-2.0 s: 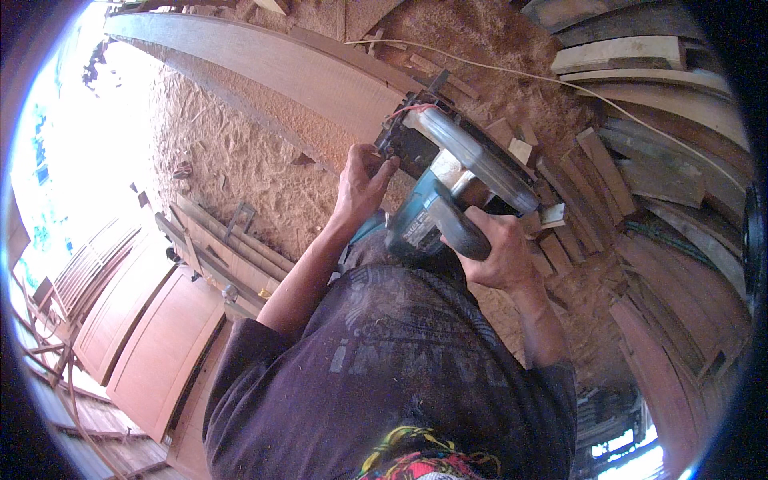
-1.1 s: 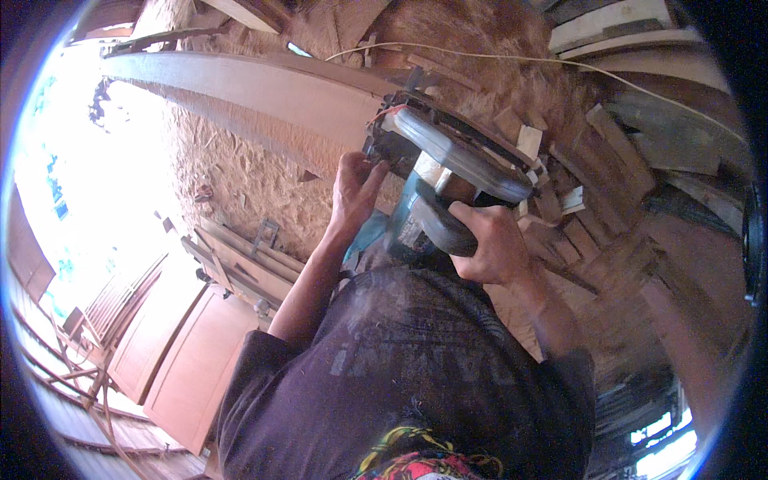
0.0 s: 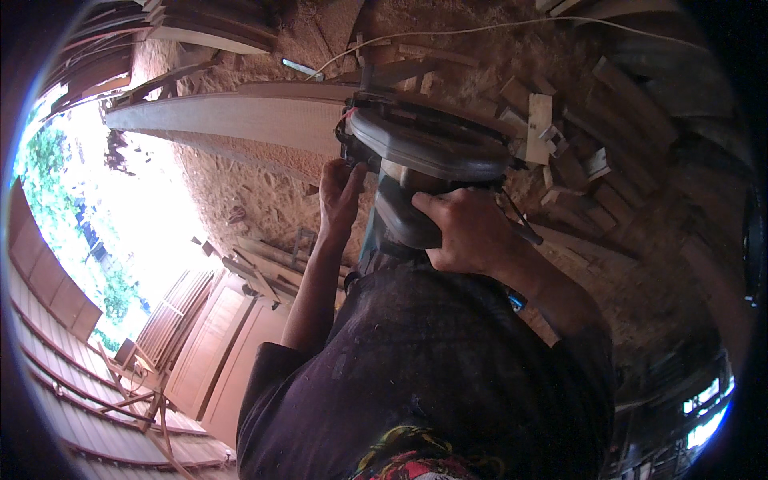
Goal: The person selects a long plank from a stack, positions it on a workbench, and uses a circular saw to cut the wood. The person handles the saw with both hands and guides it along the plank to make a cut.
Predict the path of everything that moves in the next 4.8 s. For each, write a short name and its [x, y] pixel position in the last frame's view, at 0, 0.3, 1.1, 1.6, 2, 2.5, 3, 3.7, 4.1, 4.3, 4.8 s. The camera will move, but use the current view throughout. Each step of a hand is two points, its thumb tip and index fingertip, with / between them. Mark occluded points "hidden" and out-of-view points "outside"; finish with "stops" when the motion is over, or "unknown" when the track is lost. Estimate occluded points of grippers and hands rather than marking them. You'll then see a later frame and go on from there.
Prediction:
teal and silver circular saw: [416, 162] [412, 160] [400, 157] [394, 155] [388, 151] [384, 150] [379, 150] [374, 148] stops
left hand: [362, 167]/[352, 162] [357, 166]/[348, 162] [346, 164]/[340, 161] [341, 165]/[337, 163] [337, 164]/[335, 162] [334, 163]/[333, 161] [328, 166]/[328, 162] [325, 163]/[324, 161] stops
right hand: [434, 245]/[419, 201] [429, 244]/[413, 199] [412, 240]/[401, 202] [408, 238]/[393, 200] [402, 234]/[387, 199] [394, 230]/[385, 202] [387, 231]/[381, 204] [384, 233]/[377, 202] [378, 233]/[373, 200] [378, 234]/[371, 198] [378, 225]/[372, 198]

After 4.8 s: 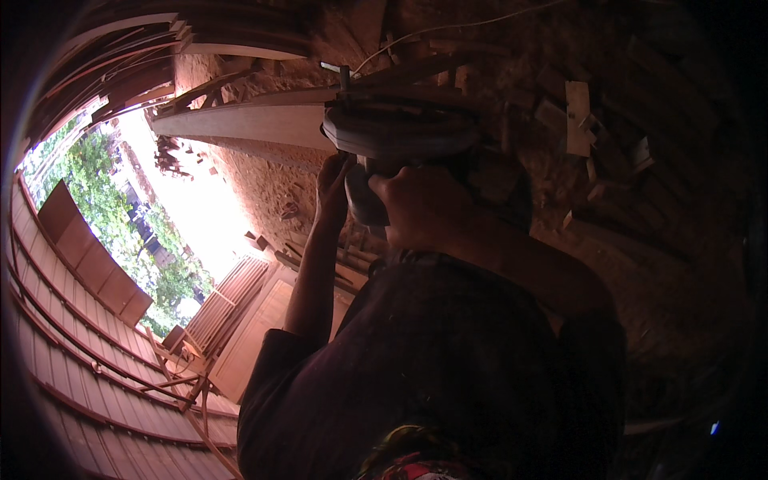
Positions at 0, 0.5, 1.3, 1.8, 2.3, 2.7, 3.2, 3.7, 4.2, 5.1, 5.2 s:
teal and silver circular saw: [391, 142] [390, 141] [392, 139] [390, 139] [386, 135] [388, 134] [413, 135] [482, 156] [580, 207] [560, 263] [556, 268]
left hand: [351, 159]/[352, 157] [351, 159]/[351, 158] [352, 159]/[353, 157] [342, 159]/[347, 151] [347, 151]/[350, 146] [351, 148]/[354, 142] [375, 144]/[367, 141] [436, 158]/[416, 156] [452, 188]/[447, 183] [419, 185]/[422, 180] [417, 183]/[419, 178]
right hand: [394, 218]/[388, 192] [394, 220]/[386, 192] [395, 219]/[387, 192] [390, 219]/[380, 189] [390, 207]/[384, 185] [395, 200]/[385, 178] [417, 202]/[408, 170] [490, 231]/[487, 195] [565, 241]/[579, 222] [559, 274]/[563, 274] [553, 276]/[555, 277]

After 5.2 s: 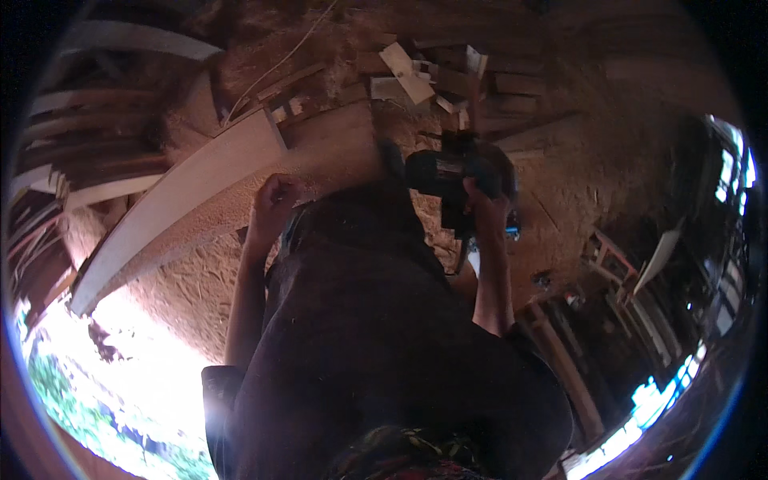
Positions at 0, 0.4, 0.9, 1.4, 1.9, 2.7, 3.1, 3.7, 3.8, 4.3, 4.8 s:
teal and silver circular saw: [466, 174] [426, 234] [420, 189] [421, 165] [401, 164] hidden hidden hidden hidden hidden hidden
left hand: [300, 187]/[300, 184] [326, 148]/[322, 138] [351, 141]/[341, 107] [368, 149]/[347, 112] [377, 138]/[361, 101] [288, 261]/[289, 259] [308, 339]/[319, 336] [340, 262]/[346, 254] [322, 272]/[325, 264] [310, 297]/[309, 292] [312, 329]/[311, 325]
right hand: [468, 180]/[472, 182] [436, 227]/[436, 235] [420, 188]/[422, 190] [409, 165]/[409, 169] [408, 164]/[407, 169] [368, 178]/[373, 177] [237, 197]/[240, 192] [212, 246]/[215, 242] [188, 259]/[190, 254] [206, 259]/[207, 252] [219, 340]/[218, 334]

